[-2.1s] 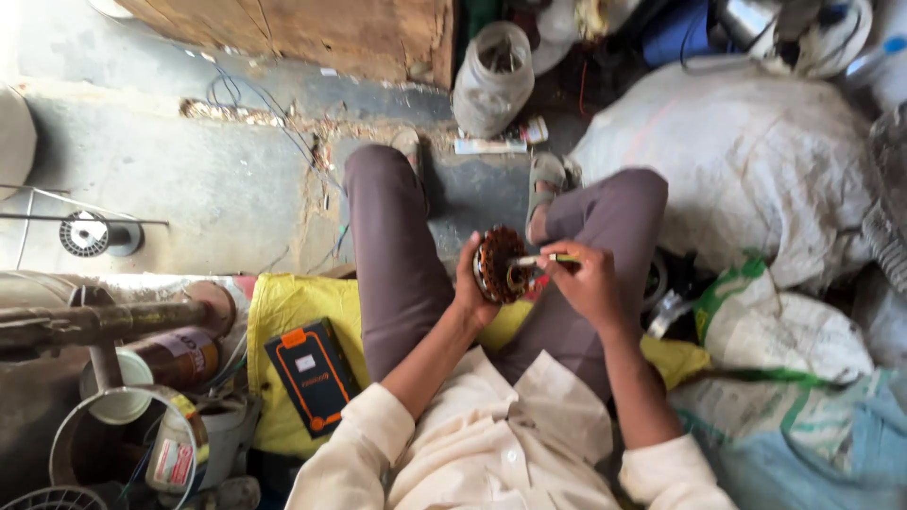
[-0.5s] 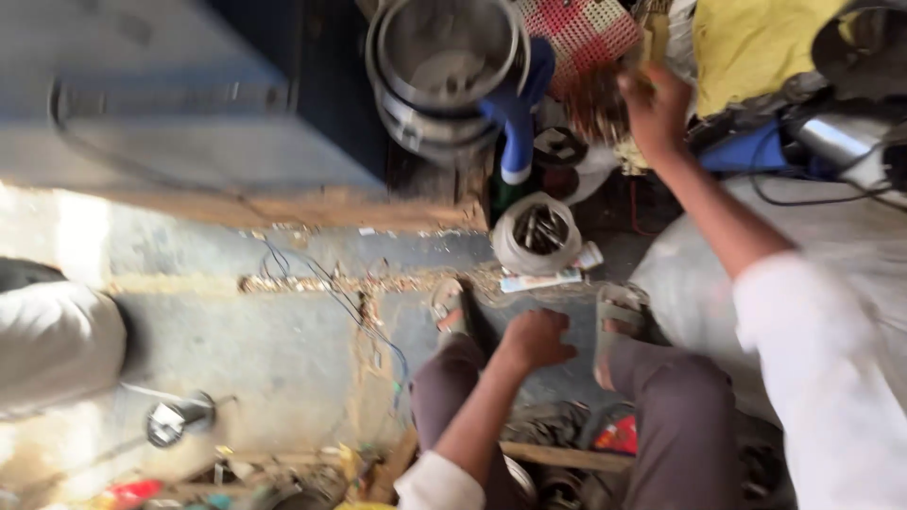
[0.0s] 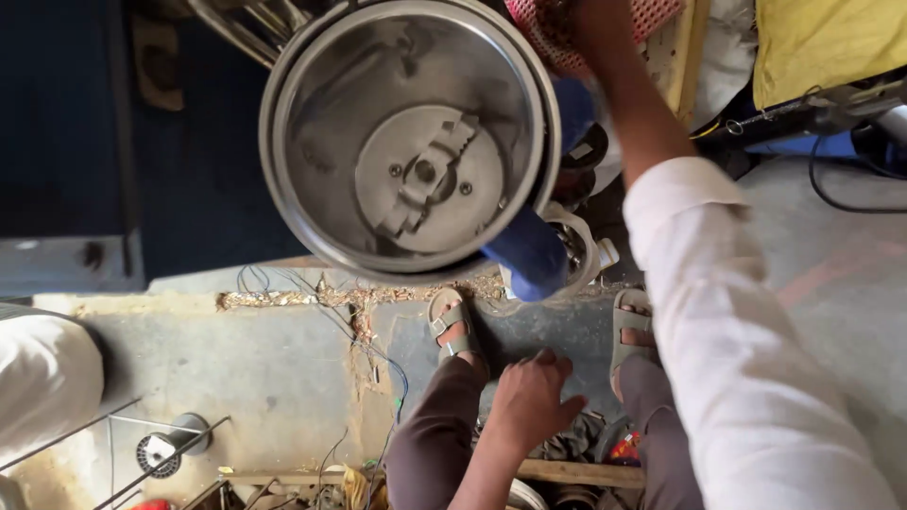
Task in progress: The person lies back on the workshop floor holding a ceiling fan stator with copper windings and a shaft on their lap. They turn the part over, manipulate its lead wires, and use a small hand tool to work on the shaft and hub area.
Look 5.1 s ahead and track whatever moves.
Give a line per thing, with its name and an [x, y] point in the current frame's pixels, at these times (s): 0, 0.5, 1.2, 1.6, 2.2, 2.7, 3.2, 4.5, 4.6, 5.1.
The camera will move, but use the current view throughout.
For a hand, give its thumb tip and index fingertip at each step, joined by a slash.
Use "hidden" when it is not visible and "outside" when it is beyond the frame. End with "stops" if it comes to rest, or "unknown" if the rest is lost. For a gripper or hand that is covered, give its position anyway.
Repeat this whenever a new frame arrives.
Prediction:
left hand: [582, 406]/[565, 376] [580, 396]/[568, 355] [563, 426]/[555, 406] [501, 422]/[511, 394] [482, 500]/[465, 470] outside/[492, 452] outside [459, 484]/[444, 421] [501, 470]/[459, 437] outside/[419, 481]

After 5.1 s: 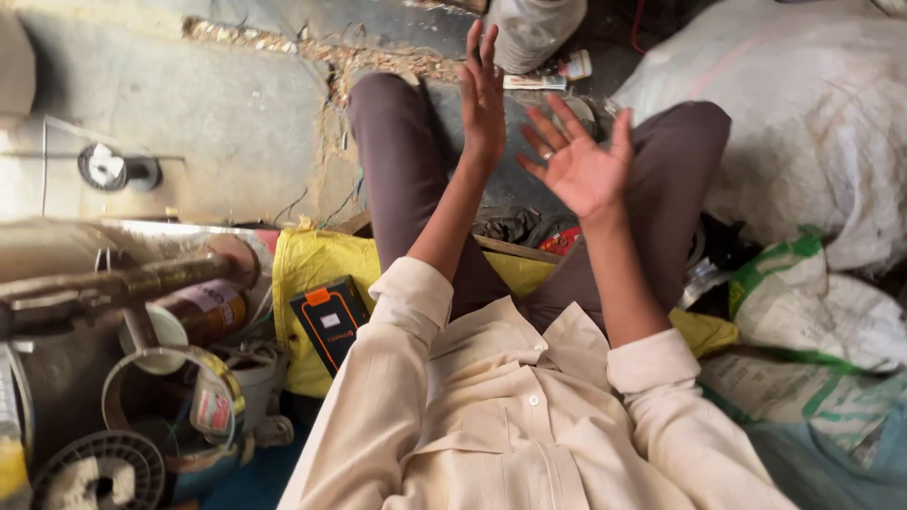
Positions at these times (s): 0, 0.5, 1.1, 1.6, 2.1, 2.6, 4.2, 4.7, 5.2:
fan stator with dark copper windings and steel shaft: hidden [721, 342] [721, 342] [721, 342] [721, 342] [721, 342] [652, 337] stops
left hand: [459, 72]/[473, 25] [487, 64]/[503, 18] [525, 81]/[512, 23] [498, 50]/outside [474, 43]/outside [468, 52]/[483, 19] [464, 63]/[474, 81] unknown
right hand: [630, 108]/[548, 97] [543, 111]/[507, 104] [568, 190]/[536, 121] [506, 263]/[502, 207] [650, 360]/[674, 385] [665, 368]/[697, 360] [627, 378]/[654, 355] stops

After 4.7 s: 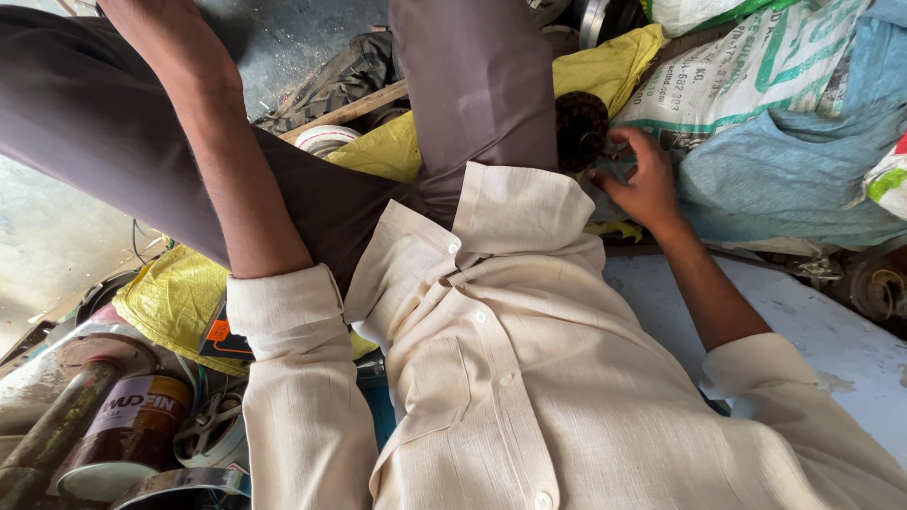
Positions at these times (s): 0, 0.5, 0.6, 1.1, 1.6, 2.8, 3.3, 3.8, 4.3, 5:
fan stator with dark copper windings and steel shaft: [580, 130] [579, 129] [579, 129] [582, 129] [583, 129] [593, 107] [345, 6] [276, 58] [194, 25] [149, 58]
right hand: [591, 175]/[608, 136] [587, 175]/[608, 137] [588, 176]/[613, 128] [594, 175]/[611, 136] [629, 175]/[622, 146] [618, 113]/[633, 111] [404, 32]/[421, 18] [300, 48]/[281, 13] outside outside

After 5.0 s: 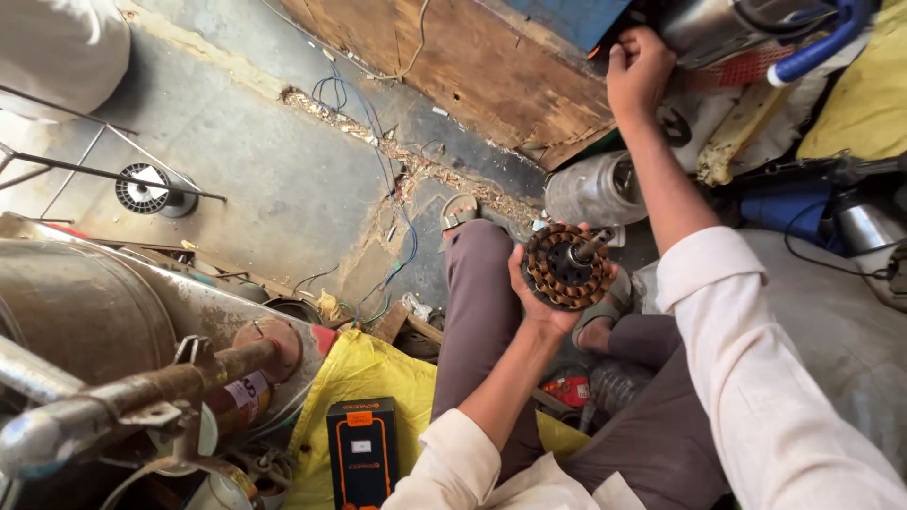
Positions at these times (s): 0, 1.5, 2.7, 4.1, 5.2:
fan stator with dark copper windings and steel shaft: [567, 266] [640, 315] [650, 319] [658, 332] [656, 332]
left hand: [514, 244]/[559, 222] [630, 286]/[682, 284] [648, 307]/[690, 280] [649, 303]/[714, 302] [655, 311]/[706, 302]
right hand: [612, 42]/[618, 38] [683, 371]/[684, 362] [679, 378]/[689, 373] [704, 380]/[702, 368] [700, 374]/[695, 362]

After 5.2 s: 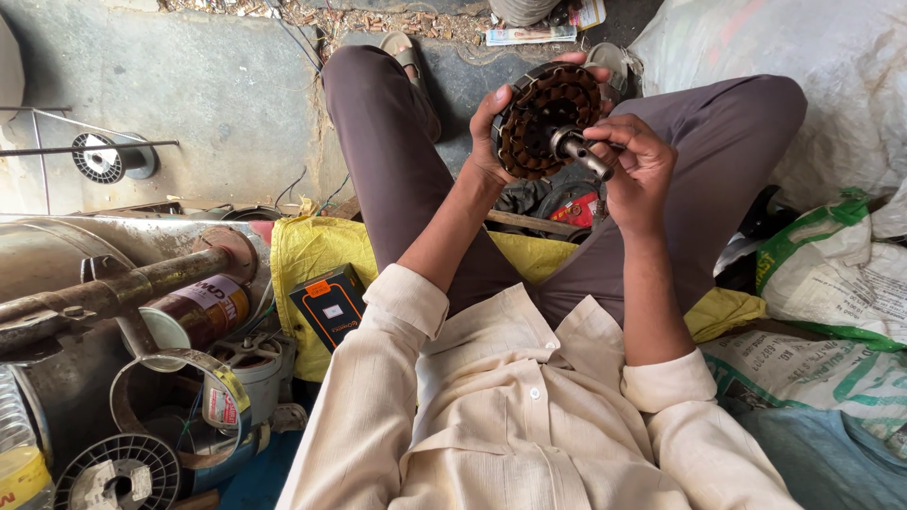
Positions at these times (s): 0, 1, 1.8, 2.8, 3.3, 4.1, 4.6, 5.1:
fan stator with dark copper windings and steel shaft: [548, 120] [489, 86] [486, 81] [492, 94] [506, 95] [513, 90] stops
small thin metal pin tool: [590, 142] [618, 117] [662, 107] [683, 117] [570, 105] [561, 107] [546, 114] hidden
left hand: [500, 91]/[581, 55] [424, 66]/[499, 13] [416, 67]/[499, 18] [422, 72]/[503, 34] [439, 74]/[519, 20] [449, 68]/[526, 26] [449, 66]/[529, 25] [454, 66]/[537, 27]
right hand: [590, 146]/[588, 135] [628, 120]/[625, 115] [684, 129]/[674, 120] [685, 133]/[697, 117] [584, 116]/[589, 99] [563, 112]/[565, 103] [554, 122]/[557, 112] [580, 104]/[582, 91]

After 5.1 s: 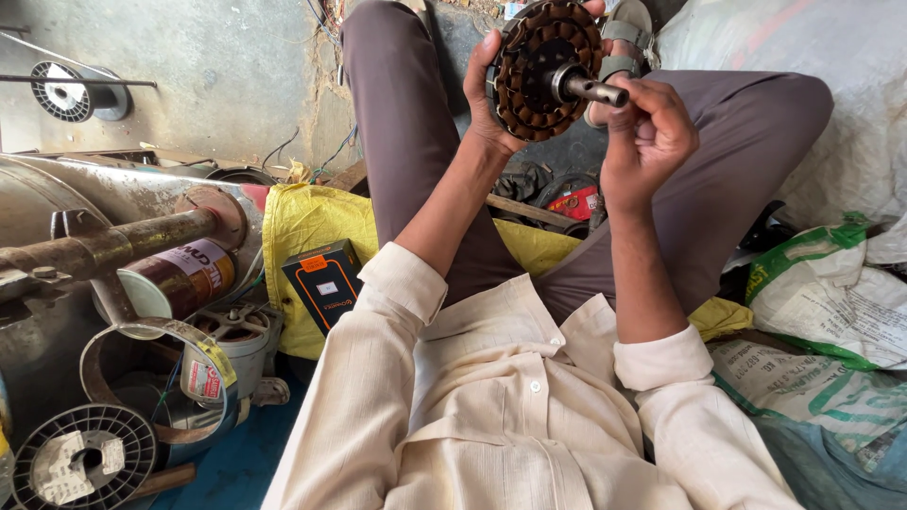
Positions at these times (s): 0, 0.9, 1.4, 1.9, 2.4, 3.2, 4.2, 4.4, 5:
left hand: [485, 39]/[578, 8] [485, 37]/[577, 10] [482, 38]/[572, 18] [477, 35]/[575, 17] [479, 38]/[575, 20] [483, 42]/[569, 29] stops
right hand: [614, 98]/[618, 84] [610, 103]/[610, 94] [613, 94]/[609, 87] [608, 93]/[605, 85] [599, 90]/[595, 89] [605, 82]/[605, 70] [591, 90]/[592, 94] [592, 92]/[592, 96] [583, 102]/[583, 97]

